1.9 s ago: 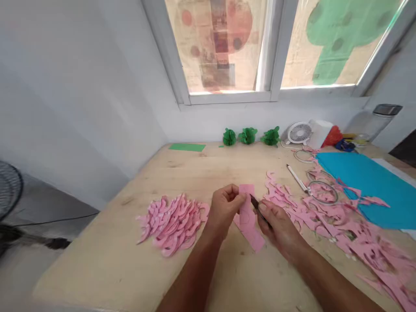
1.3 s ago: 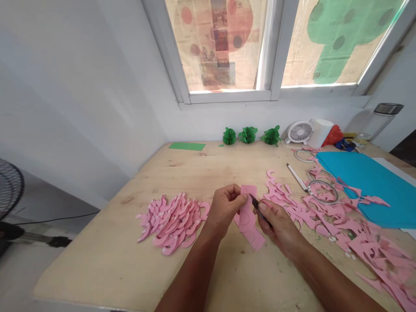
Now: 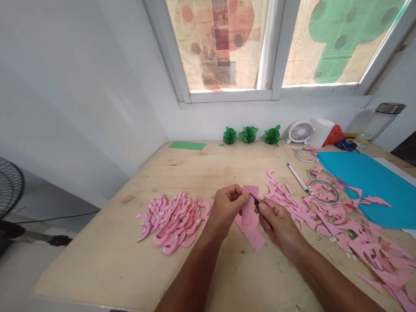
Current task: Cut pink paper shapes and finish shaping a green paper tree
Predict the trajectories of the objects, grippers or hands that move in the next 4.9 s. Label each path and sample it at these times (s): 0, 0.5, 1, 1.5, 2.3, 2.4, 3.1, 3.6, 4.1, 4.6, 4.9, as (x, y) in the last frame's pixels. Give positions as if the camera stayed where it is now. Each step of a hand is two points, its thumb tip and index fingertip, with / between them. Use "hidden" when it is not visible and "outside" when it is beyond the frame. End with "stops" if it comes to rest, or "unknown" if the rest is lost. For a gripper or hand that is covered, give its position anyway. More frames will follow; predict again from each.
black thread snips: (260, 207) (261, 207) (261, 204) (263, 200) (263, 198) (263, 198) (264, 198) (263, 199) (261, 203) stops
pink paper piece with curved cuts: (250, 207) (250, 207) (252, 208) (256, 209) (261, 208) (261, 208) (261, 209) (260, 209) (255, 213) stops

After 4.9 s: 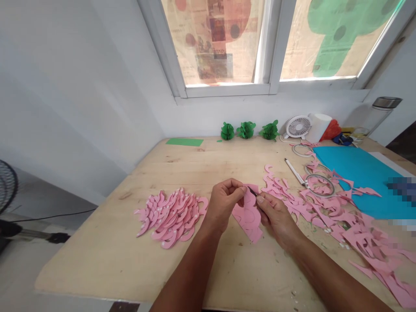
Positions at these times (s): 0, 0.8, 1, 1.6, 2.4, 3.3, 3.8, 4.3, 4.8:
black thread snips: (257, 197) (257, 198) (257, 197) (256, 198) (256, 200) (268, 192) (278, 185) (274, 186) (278, 185)
pink paper piece with curved cuts: (250, 207) (248, 210) (248, 209) (245, 212) (242, 212) (253, 208) (257, 210) (258, 195) (263, 190)
left hand: (249, 188)/(246, 193) (249, 190)/(246, 196) (249, 189)/(246, 194) (249, 191)/(245, 197) (249, 192)/(245, 196) (236, 180)/(234, 183) (248, 208)/(251, 202) (252, 192)/(246, 194) (259, 189)/(254, 185)
right hand: (257, 196)/(261, 211) (256, 197)/(260, 211) (257, 196)/(259, 210) (255, 197)/(260, 211) (257, 197)/(255, 208) (258, 196)/(257, 198) (270, 188)/(268, 185) (266, 189)/(264, 186) (268, 188)/(272, 194)

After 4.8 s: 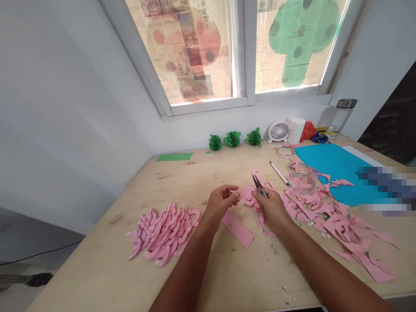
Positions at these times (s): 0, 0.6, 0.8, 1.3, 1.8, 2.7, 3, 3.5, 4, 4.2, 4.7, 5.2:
black thread snips: (260, 187) (267, 184) (265, 185) (255, 191) (252, 197) (249, 196) stops
pink paper piece with curved cuts: (246, 193) (244, 188) (241, 183) (236, 177) (233, 180) stops
left hand: (242, 194)/(239, 190) (251, 187)/(248, 189) (246, 183)/(244, 185) (239, 178)/(237, 181) (235, 179)/(235, 182) (239, 180)/(239, 184) (239, 180)/(239, 184) (241, 181)/(241, 185) (242, 182)/(241, 185) stops
right hand: (251, 191)/(256, 197) (258, 186)/(262, 192) (266, 181)/(259, 187) (252, 178)/(249, 185) (250, 185)/(246, 195) (248, 187)/(249, 200) stops

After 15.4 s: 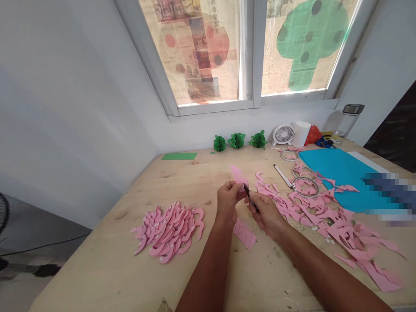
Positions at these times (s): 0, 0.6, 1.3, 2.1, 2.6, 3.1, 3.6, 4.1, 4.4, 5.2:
pink paper piece with curved cuts: (239, 179) (240, 178) (241, 179) (244, 179) (245, 180) (246, 181) (247, 182) stops

